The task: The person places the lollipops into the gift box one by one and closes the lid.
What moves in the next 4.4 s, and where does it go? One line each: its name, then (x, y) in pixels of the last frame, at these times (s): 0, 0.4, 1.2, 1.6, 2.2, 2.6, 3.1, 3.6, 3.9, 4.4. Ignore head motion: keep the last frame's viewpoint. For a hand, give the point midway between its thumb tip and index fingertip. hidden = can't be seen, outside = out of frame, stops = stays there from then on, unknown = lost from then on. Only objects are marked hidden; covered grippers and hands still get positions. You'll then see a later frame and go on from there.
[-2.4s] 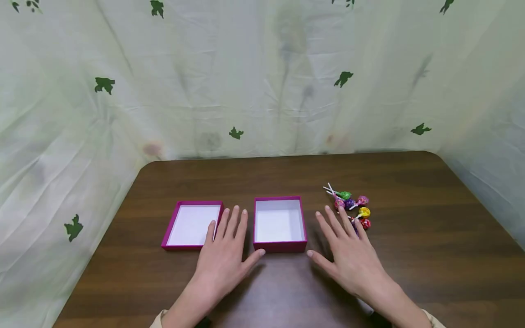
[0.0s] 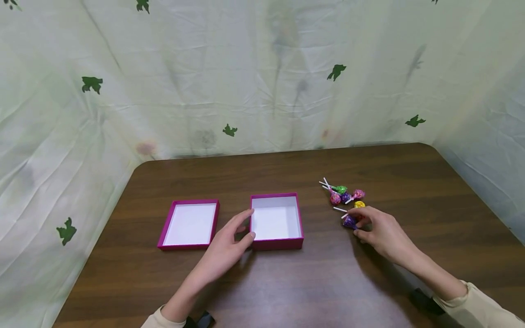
purple lollipop: (349, 222) (347, 224) (343, 223) (338, 221) (329, 215) (318, 211) (298, 207) (276, 206) (267, 207) (260, 211)
right hand: (344, 223) (339, 224) (334, 224) (329, 223) (322, 218) (312, 214) (292, 211) (269, 208) (259, 208) (253, 212)

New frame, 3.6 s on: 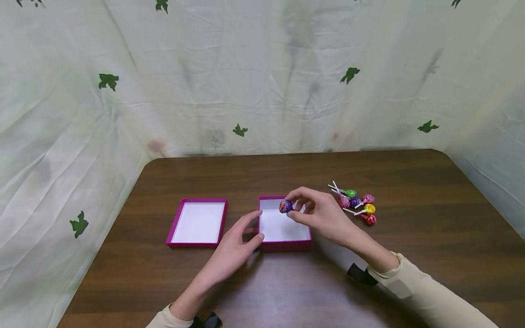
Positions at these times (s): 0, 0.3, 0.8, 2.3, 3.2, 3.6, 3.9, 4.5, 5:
purple lollipop: (286, 207) (277, 208) (269, 212) (267, 216) stops
right hand: (279, 209) (269, 209) (262, 212) (260, 212) (279, 216) (299, 223) (314, 221) (348, 218) (361, 221)

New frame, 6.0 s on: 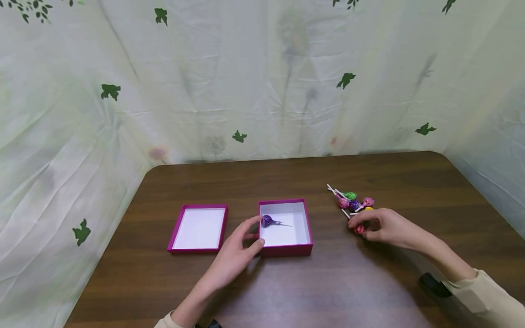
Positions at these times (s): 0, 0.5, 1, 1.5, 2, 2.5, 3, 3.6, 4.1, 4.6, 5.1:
red lollipop: (360, 229) (351, 234) (347, 232) (345, 230) (340, 224) (330, 221) (315, 214) (292, 213) (274, 221) (266, 225) (266, 226)
right hand: (349, 232) (344, 233) (336, 236) (335, 233) (330, 228) (321, 225) (305, 217) (283, 215) (265, 223) (259, 229) (260, 227)

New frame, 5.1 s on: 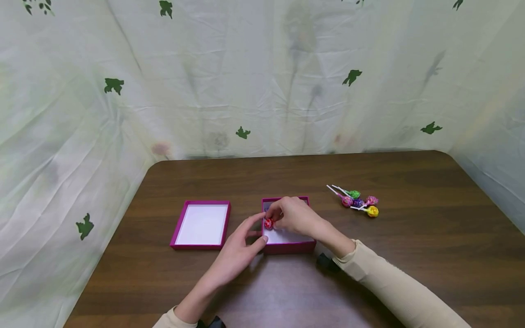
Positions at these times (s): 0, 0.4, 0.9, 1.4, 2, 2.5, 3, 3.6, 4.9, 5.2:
yellow lollipop: (372, 211) (372, 211) (372, 211) (372, 211) (372, 211) (372, 211) (372, 211) (368, 221) (353, 220) (351, 218)
right hand: (263, 224) (263, 224) (265, 218) (275, 210) (313, 212) (346, 215) (357, 216) (352, 226) (344, 223) (341, 222)

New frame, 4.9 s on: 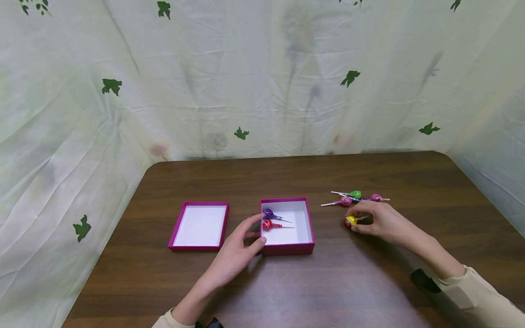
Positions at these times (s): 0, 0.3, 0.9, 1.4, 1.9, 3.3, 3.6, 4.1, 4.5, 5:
yellow lollipop: (351, 220) (350, 219) (342, 210) (328, 204) (305, 206) (269, 231) stops
right hand: (342, 224) (340, 223) (332, 214) (318, 210) (295, 211) (260, 234) (261, 234) (261, 235) (261, 234) (261, 221)

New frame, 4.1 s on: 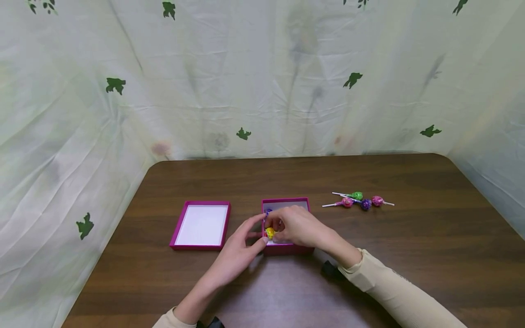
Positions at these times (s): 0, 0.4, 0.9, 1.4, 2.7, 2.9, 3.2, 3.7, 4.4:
pink lollipop: (346, 202) (346, 202) (346, 202) hidden (342, 209) (341, 210) (341, 211) (342, 220) (337, 221)
right hand: (263, 234) (263, 233) (263, 221) (286, 203) (328, 206) (327, 207) (325, 211) (329, 223) (326, 223)

